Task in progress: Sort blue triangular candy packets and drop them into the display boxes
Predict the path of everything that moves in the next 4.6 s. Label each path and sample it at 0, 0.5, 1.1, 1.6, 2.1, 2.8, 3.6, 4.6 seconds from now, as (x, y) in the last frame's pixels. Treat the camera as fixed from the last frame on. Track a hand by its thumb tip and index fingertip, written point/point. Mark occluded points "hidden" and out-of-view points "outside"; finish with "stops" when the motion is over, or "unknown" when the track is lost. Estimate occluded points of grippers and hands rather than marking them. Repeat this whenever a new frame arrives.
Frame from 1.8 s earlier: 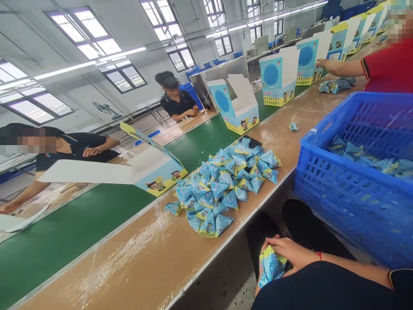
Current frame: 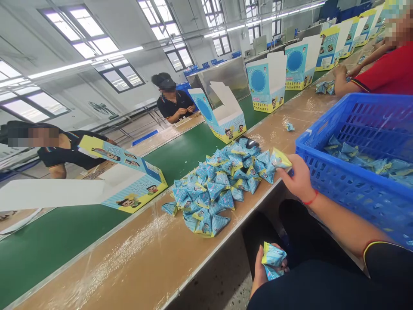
blue triangular candy packet: (279, 160) (268, 159) hidden hidden hidden hidden hidden hidden
blue triangular candy packet: (273, 255) (271, 249) (292, 188) (282, 188) (270, 207) (267, 222) hidden hidden
blue triangular candy packet: (273, 273) (273, 269) (272, 271) (273, 274) (246, 272) (200, 268) (218, 224) (218, 224)
left hand: (260, 243)/(276, 248) (261, 240)/(277, 246) (256, 242)/(280, 247) (258, 264)/(277, 261) unknown
right hand: (274, 169)/(274, 159) (268, 252)/(263, 240) (284, 197)/(282, 182) (280, 197)/(276, 185) (271, 209)/(268, 199) (268, 225)/(261, 216) (168, 112)/(172, 105) (264, 180)/(259, 166)

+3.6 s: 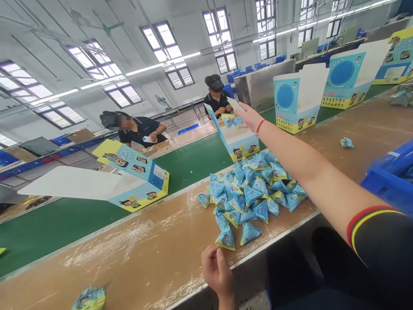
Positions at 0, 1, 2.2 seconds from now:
blue triangular candy packet: hidden (318, 190) (327, 79)
left hand: (217, 250)/(219, 250) (226, 241)/(218, 238) (224, 240)/(223, 237)
right hand: (230, 108)/(232, 102) (313, 200)/(309, 181) (314, 88)/(320, 74)

